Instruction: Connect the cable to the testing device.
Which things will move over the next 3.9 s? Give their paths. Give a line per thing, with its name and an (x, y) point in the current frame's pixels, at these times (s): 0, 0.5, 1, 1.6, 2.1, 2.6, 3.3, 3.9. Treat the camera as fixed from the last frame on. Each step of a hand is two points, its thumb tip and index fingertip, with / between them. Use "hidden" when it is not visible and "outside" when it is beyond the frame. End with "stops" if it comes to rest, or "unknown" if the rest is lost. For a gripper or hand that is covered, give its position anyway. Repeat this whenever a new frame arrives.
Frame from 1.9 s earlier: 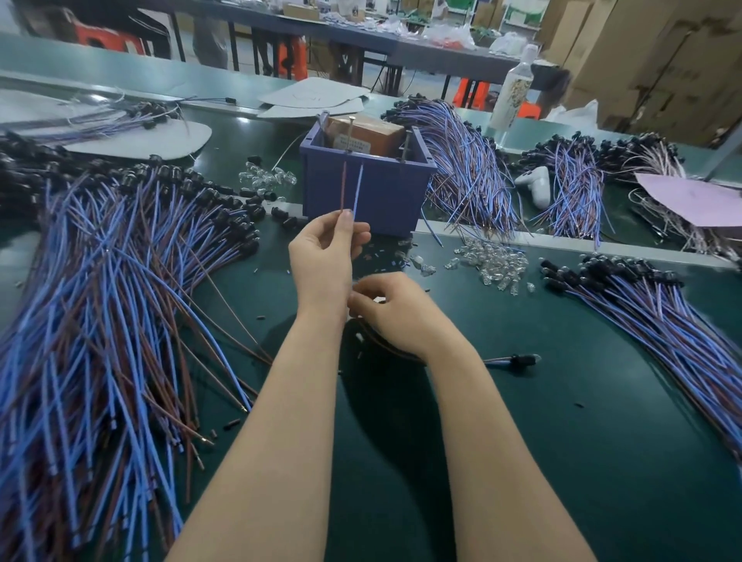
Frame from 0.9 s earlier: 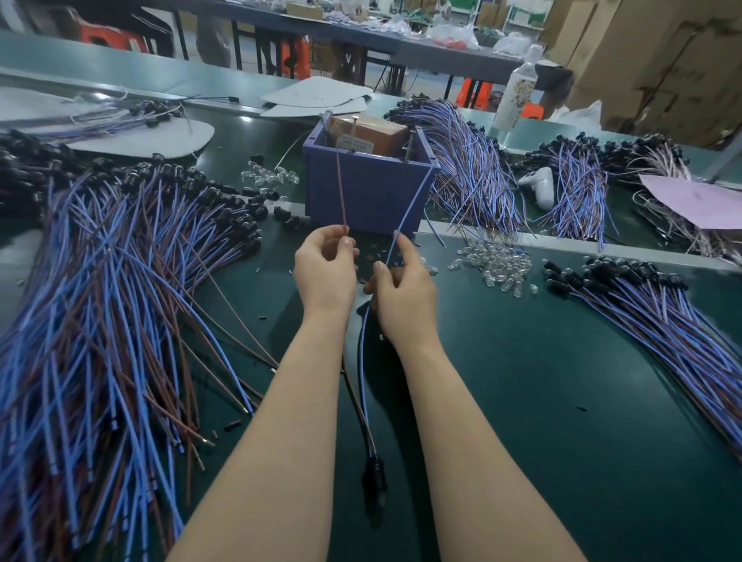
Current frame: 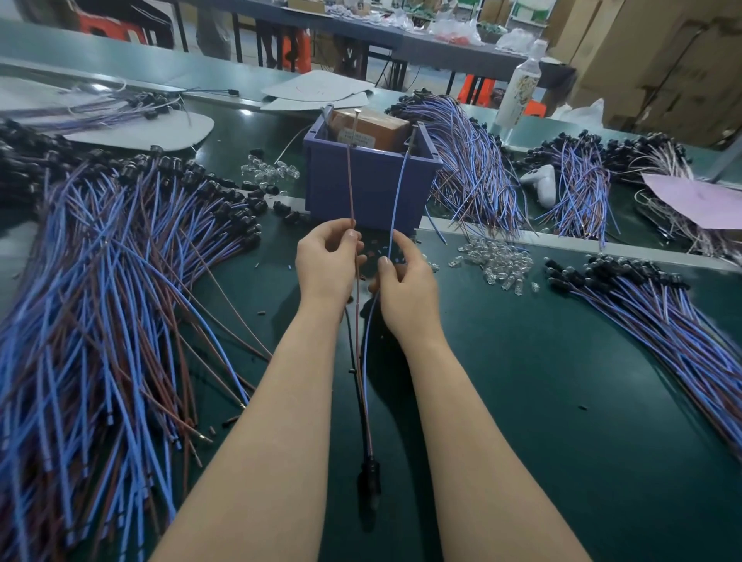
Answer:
blue and brown cable with black bulb socket: (363, 334) (364, 334) (362, 334) (364, 334) (363, 332) (356, 329) (708, 254) (697, 356)
left hand: (347, 233)/(353, 222) (350, 232)/(356, 221) (350, 232)/(356, 222) (348, 231)/(356, 222) (352, 231)/(357, 220) (363, 225)/(373, 216) (624, 218)/(612, 231) (665, 333)/(663, 331)
right hand: (384, 258)/(388, 228) (386, 257)/(389, 228) (383, 257)/(381, 239) (386, 257)/(384, 238) (385, 258)/(382, 235) (372, 251)/(362, 258) outside (723, 383)/(717, 368)

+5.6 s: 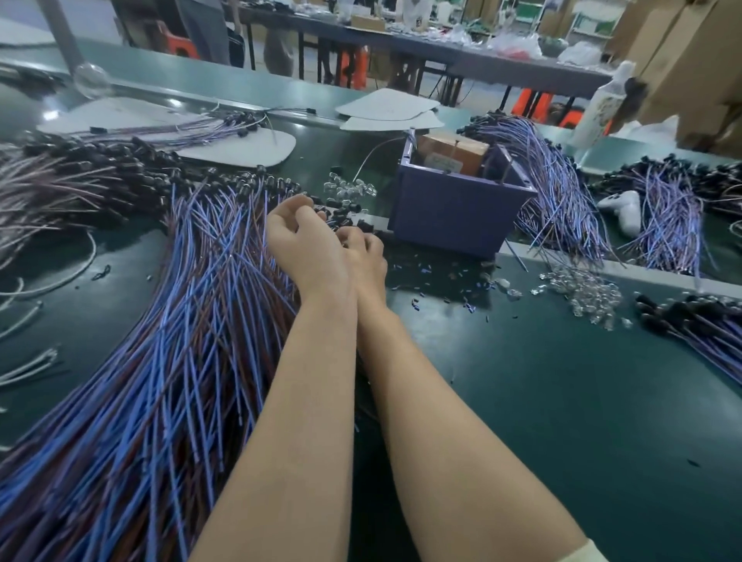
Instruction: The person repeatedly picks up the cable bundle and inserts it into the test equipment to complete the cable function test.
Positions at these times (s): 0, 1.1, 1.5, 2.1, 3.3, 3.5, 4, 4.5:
blue and brown cable with black bulb socket: hidden (439, 265) (480, 261) (455, 330) (572, 379) (581, 382) (589, 376) (587, 387)
left hand: (306, 222)/(310, 200) (491, 237)/(493, 288) (441, 242)/(460, 243) (414, 239)/(426, 248) (427, 255)/(439, 257) (421, 255)/(437, 260) (451, 254)/(457, 261) (493, 279)/(505, 280)
right hand: (318, 248)/(324, 236) (531, 236)/(542, 232) (636, 314)/(652, 308) (472, 314)/(467, 341) (476, 287)/(468, 298) (484, 288)/(476, 299) (507, 281)/(497, 293) (520, 279)/(511, 244)

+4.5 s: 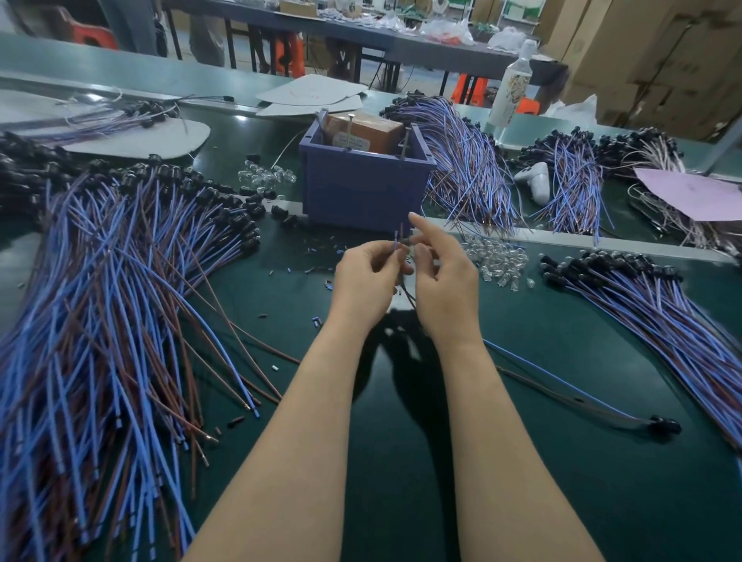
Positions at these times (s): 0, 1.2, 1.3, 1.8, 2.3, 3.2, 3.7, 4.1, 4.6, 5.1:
blue and brown cable with black bulb socket: (488, 343) (486, 345) (486, 346) (502, 356) (460, 333) (445, 313) (433, 302) stops
left hand: (398, 251)/(411, 251) (401, 261)/(416, 265) (399, 264)/(412, 268) (391, 254)/(403, 268) (377, 230)/(387, 238) (349, 212)/(354, 208) (358, 207)/(350, 180) stops
right hand: (422, 248)/(410, 215) (411, 250)/(411, 250) (410, 253)/(410, 252) (434, 247)/(423, 242) (390, 261)/(380, 265) (423, 218)/(419, 207) (407, 218)/(412, 197) (405, 219)/(409, 198) stops

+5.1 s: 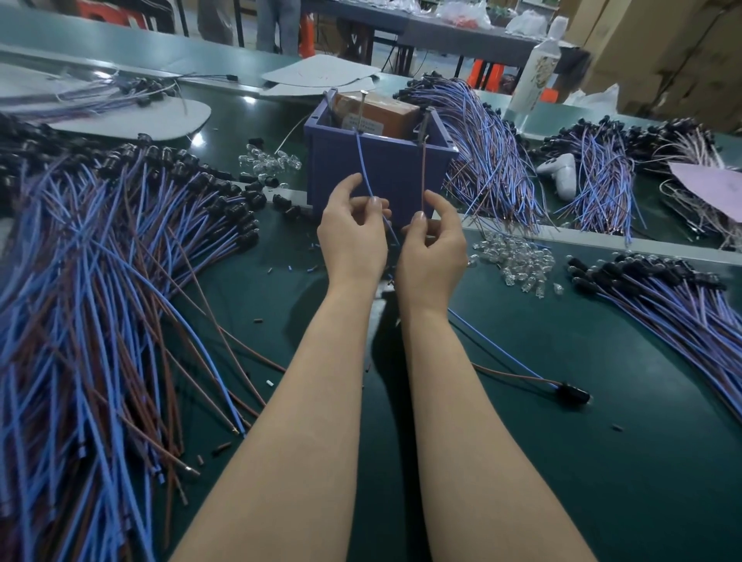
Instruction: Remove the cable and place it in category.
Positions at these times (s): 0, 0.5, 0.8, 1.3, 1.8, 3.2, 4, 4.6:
left hand: (372, 199)/(360, 174) (382, 200)/(380, 195) (374, 198)/(368, 187) (371, 196)/(357, 172) (373, 198)/(360, 173) (375, 197)/(364, 171) stops

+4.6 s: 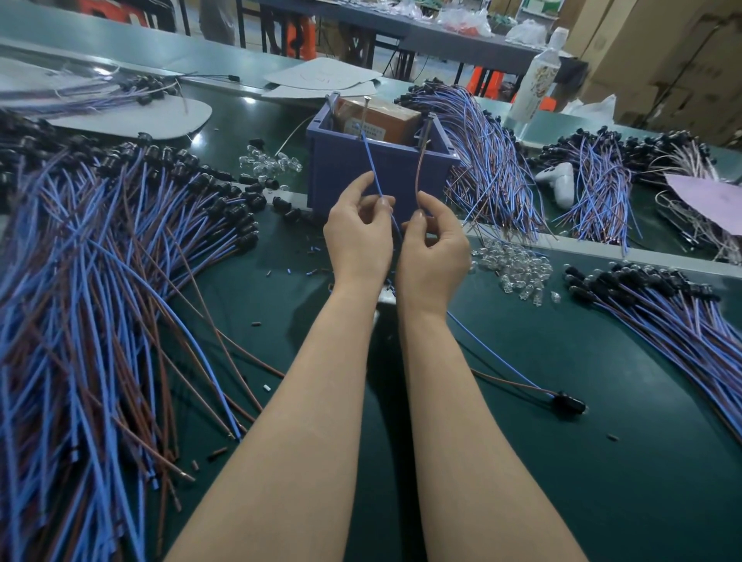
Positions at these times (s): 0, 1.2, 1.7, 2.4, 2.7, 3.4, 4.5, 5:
right hand: (419, 215)/(415, 194) (429, 208)/(426, 186) (437, 209)/(431, 185) (431, 208)/(426, 184) (429, 209)/(424, 185) (433, 208)/(429, 183) (431, 207)/(424, 183) (430, 206)/(423, 183)

